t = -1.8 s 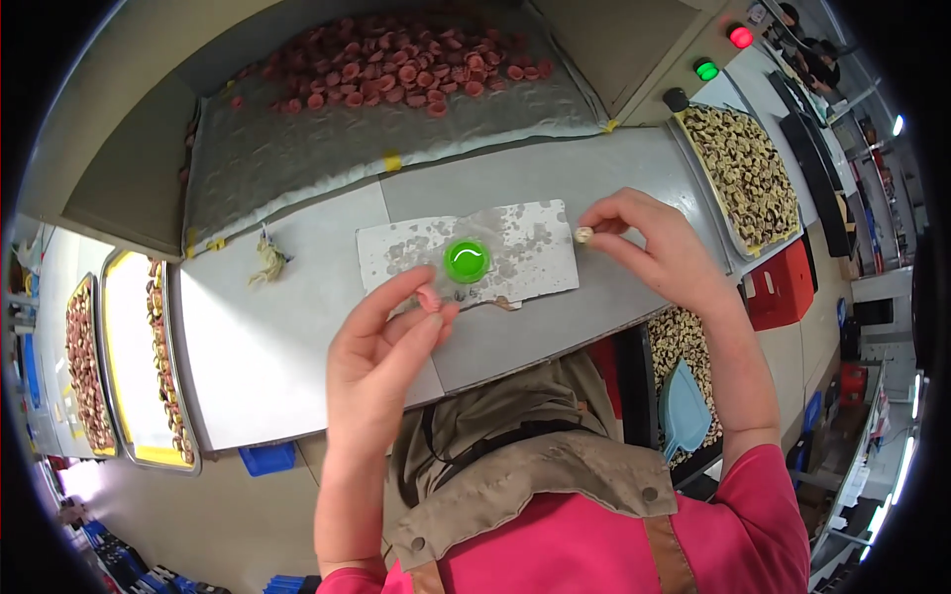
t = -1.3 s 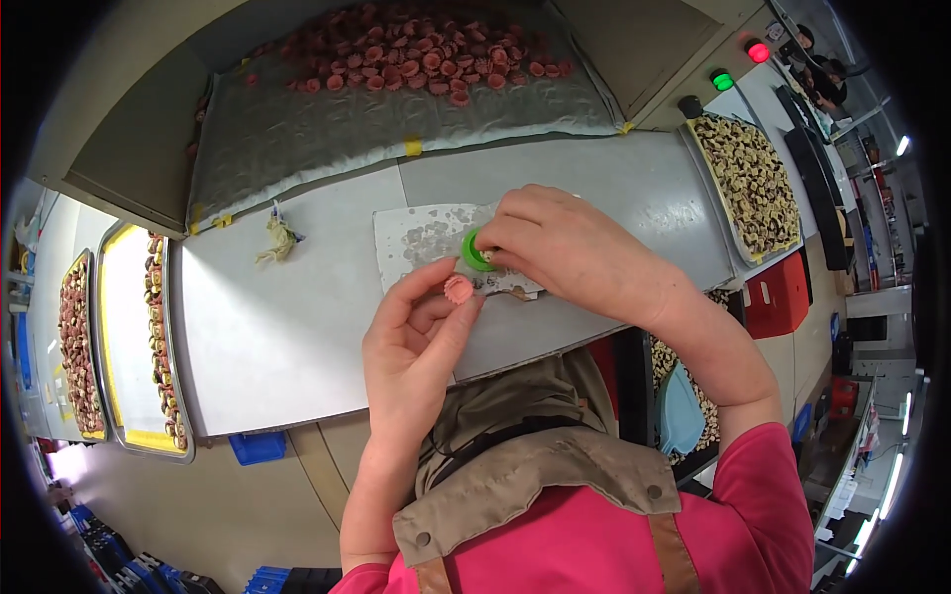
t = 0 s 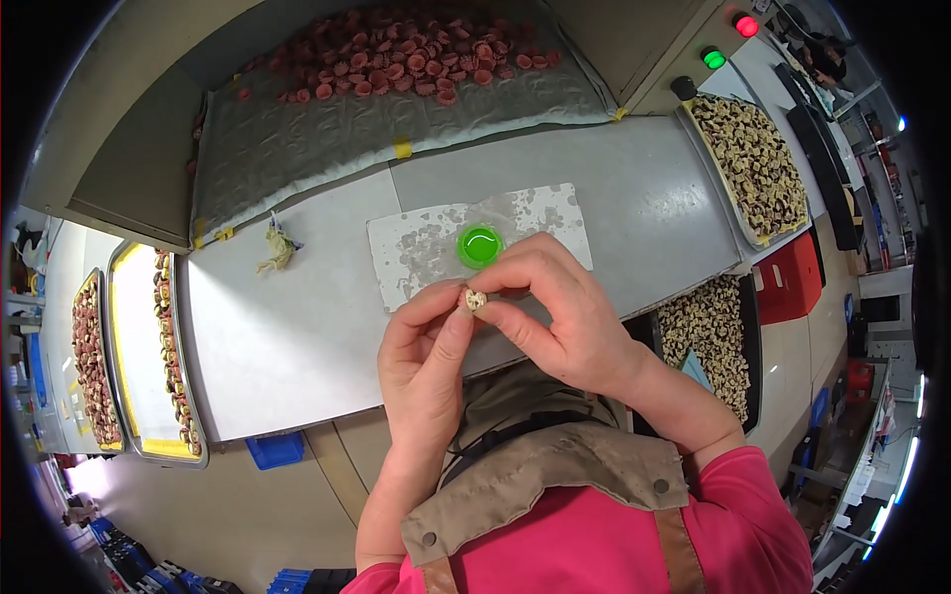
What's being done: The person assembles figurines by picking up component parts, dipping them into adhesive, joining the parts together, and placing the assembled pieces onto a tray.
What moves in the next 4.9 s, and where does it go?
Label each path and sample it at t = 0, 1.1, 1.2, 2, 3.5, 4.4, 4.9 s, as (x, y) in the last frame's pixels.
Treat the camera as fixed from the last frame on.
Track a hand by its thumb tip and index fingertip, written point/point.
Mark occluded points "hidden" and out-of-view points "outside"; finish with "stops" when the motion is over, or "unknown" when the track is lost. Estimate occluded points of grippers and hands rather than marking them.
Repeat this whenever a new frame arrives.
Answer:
cream and brown figurine part: (475, 298) (555, 327) (555, 325) hidden hidden hidden hidden
small pink cup-shaped part: (465, 300) (546, 325) (546, 323) hidden hidden hidden hidden
cream and brown figurine part: hidden hidden hidden hidden hidden (644, 215) (623, 221)
small pink cup-shaped part: hidden hidden hidden hidden hidden (339, 166) (446, 301)
left hand: (457, 318)/(448, 289) (536, 323)/(524, 287) (534, 325)/(525, 288) (197, 339)/(211, 303) (139, 255)/(146, 250) (337, 171)/(335, 144) (425, 314)/(430, 272)
right hand: (489, 315)/(487, 283) (547, 352)/(543, 309) (546, 351)/(541, 309) (753, 174)/(753, 142) (792, 203)/(792, 193) (661, 248)/(659, 213) (632, 232)/(630, 215)

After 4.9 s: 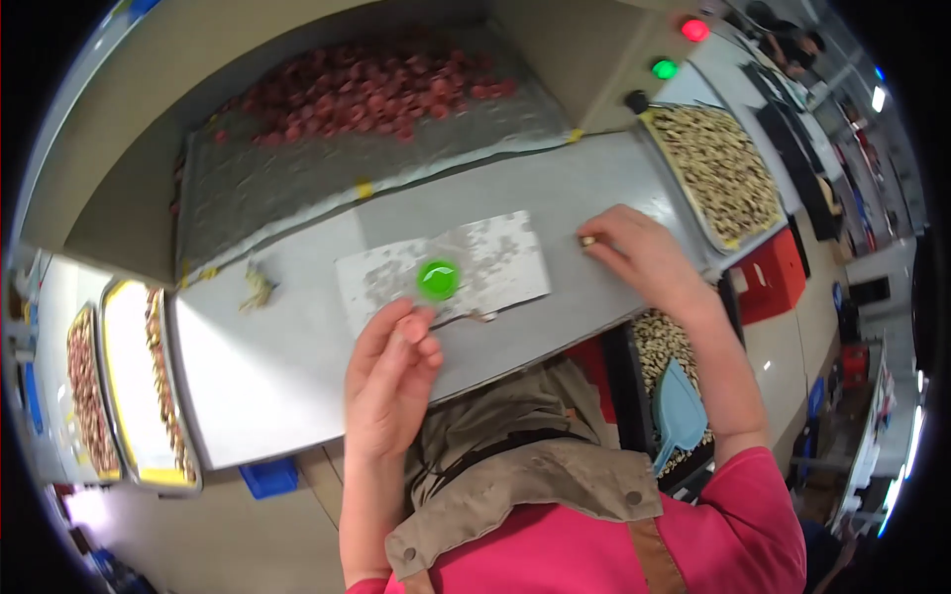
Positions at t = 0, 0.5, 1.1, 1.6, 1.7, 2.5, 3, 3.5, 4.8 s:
cream and brown figurine part: (587, 241) (611, 235) (608, 234) (591, 222) (567, 224) (436, 269) (447, 267) (408, 319) (500, 344)
small pink cup-shaped part: (415, 327) (429, 306) (419, 316) (419, 315) (416, 319) (409, 324) (412, 318) (404, 321) (490, 344)
left hand: (396, 340)/(400, 300) (415, 327)/(424, 278) (398, 324)/(398, 285) (399, 326)/(403, 289) (392, 331)/(396, 292) (392, 336)/(402, 299) (390, 330)/(402, 295) (390, 331)/(398, 299) (524, 367)/(490, 308)
right hand: (597, 251)/(594, 234) (626, 244)/(619, 224) (617, 246)/(612, 231) (609, 234)/(602, 220) (583, 236)/(575, 216) (452, 277)/(442, 259) (466, 275)/(452, 256) (431, 327)/(413, 306) (488, 367)/(481, 341)

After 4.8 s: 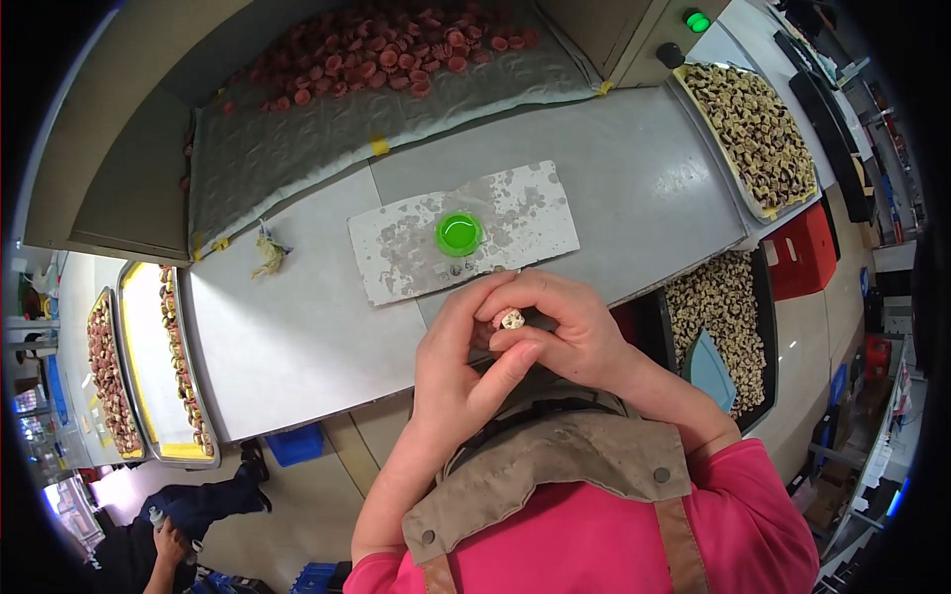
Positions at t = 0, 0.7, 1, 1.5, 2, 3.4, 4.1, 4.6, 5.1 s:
cream and brown figurine part: (511, 319) (514, 336) (499, 335) (501, 321) (582, 291) (572, 292) (569, 301) (310, 400) hidden
small pink cup-shaped part: (501, 319) (504, 333) (489, 333) (500, 336) (570, 288) (564, 291) (565, 292) (315, 390) hidden
small blue and yellow striped packet: hidden hidden hidden hidden hidden (668, 201) (667, 156) (629, 99) (629, 99)
left hand: (538, 345)/(502, 279) (493, 341)/(488, 278) (479, 343)/(479, 281) (478, 322)/(483, 269) (587, 305)/(574, 264) (574, 305)/(551, 252) (567, 309)/(533, 243) (322, 410)/(299, 379) (108, 328)/(109, 325)
right hand: (498, 344)/(491, 315) (499, 366)/(486, 329) (483, 366)/(473, 329) (534, 331)/(525, 291) (760, 80)/(756, 79) (705, 198)/(690, 171) (687, 150)/(672, 158) (639, 98)/(631, 87) (680, 118)/(673, 115)

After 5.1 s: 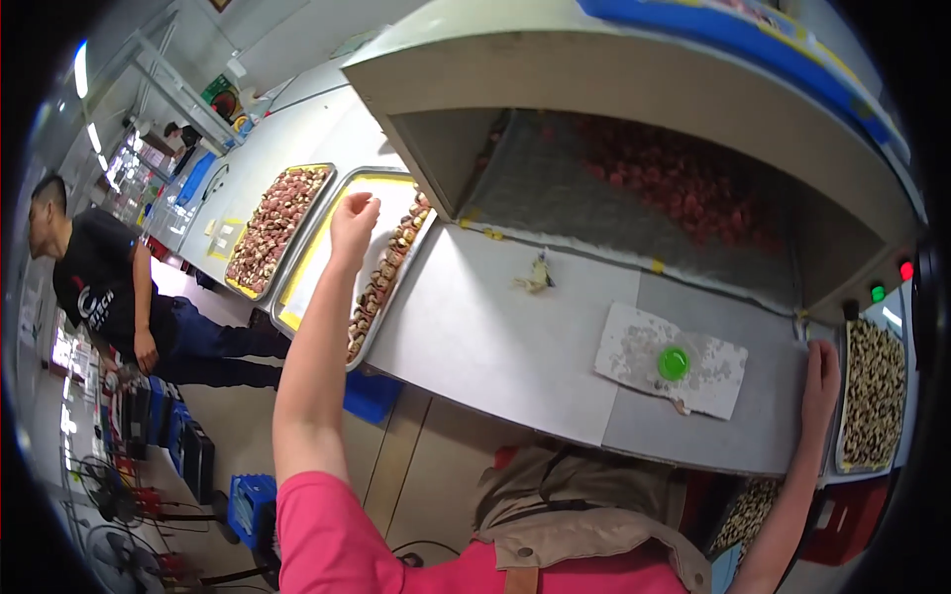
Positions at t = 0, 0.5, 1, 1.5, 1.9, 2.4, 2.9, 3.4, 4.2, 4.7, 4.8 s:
cream and brown figurine part: hidden hidden hidden hidden hidden (782, 403) (776, 401) (779, 395) (761, 403) (770, 410) (773, 412)
small pink cup-shaped part: hidden hidden hidden hidden hidden hidden hidden (640, 189) (643, 350) (608, 436) (603, 450)
left hand: (377, 198)/(372, 196) (409, 193)/(408, 191) (408, 175)/(411, 161) (649, 223)/(653, 209) (669, 215)/(669, 201) (647, 205)/(645, 191) (675, 218)/(671, 202) (651, 195)/(647, 186) (642, 361)/(645, 334) (605, 449)/(614, 422) (604, 465)/(616, 435)
right hand: (815, 351)/(812, 348) (801, 363)/(799, 364) (813, 347)/(813, 345) (864, 393)/(866, 389) (879, 395)/(877, 392) (769, 408)/(783, 402) (770, 422)/(783, 395) (780, 406)/(778, 393) (765, 413)/(767, 400) (754, 465)/(756, 455) (750, 470)/(755, 457)

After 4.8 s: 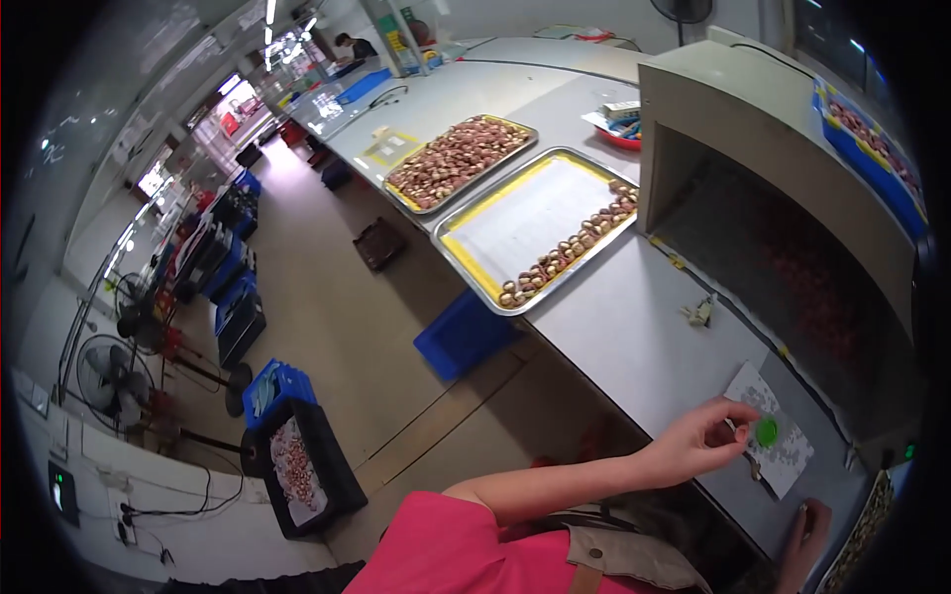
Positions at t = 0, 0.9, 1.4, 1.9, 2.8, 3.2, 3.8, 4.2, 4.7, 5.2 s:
cream and brown figurine part: (834, 472) (840, 489) (839, 473) (826, 460) (784, 381) (784, 386) (793, 393) (773, 397) (771, 415) (778, 437)
small pink cup-shaped part: (741, 432) (810, 454) (814, 457) (775, 408) (763, 385) (766, 390) (769, 395) (766, 397) (769, 411) (776, 433)
left hand: (741, 444)/(753, 423) (805, 464)/(816, 443) (806, 472)/(820, 454) (770, 411)/(775, 393) (760, 385)/(764, 375) (763, 394)/(767, 379) (765, 385)/(771, 387) (763, 387)/(771, 392) (766, 406)/(772, 392) (774, 455)/(787, 418)
right hand: (807, 514)/(812, 506) (835, 499)/(840, 492) (832, 481)/(837, 475) (824, 471)/(828, 463) (787, 389)/(791, 378) (786, 395)/(790, 384) (800, 398)/(795, 387) (778, 406)/(784, 391) (779, 416)/(789, 402) (773, 441)/(780, 428)

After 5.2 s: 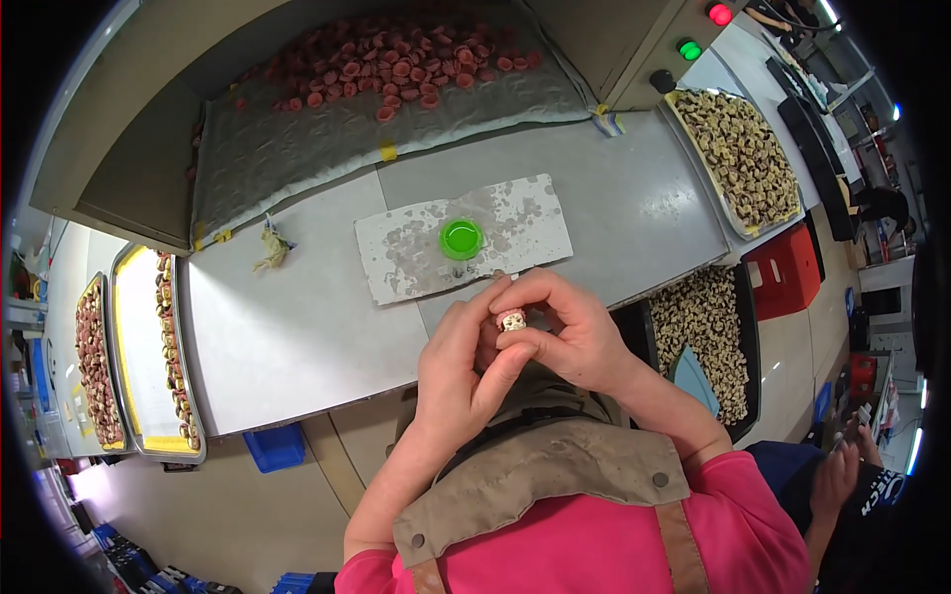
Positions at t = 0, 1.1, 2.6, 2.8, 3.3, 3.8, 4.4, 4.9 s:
small pink cup-shaped part: (241, 104) (241, 104) (241, 104) (241, 104) hidden hidden hidden (407, 278)
left hand: (531, 345)/(500, 280) (510, 317)/(502, 258) (139, 262)/(140, 262) (125, 264)/(130, 262) (287, 88)/(284, 72) (291, 97)/(284, 94) (407, 211)/(399, 180) (418, 272)/(413, 246)
right hand: (508, 341)/(501, 308) (520, 331)/(510, 295) (494, 391)/(494, 385) (513, 387)/(511, 381) (677, 265)/(669, 251) (748, 182)/(751, 176) (751, 185)/(746, 175) (726, 176)/(720, 159)

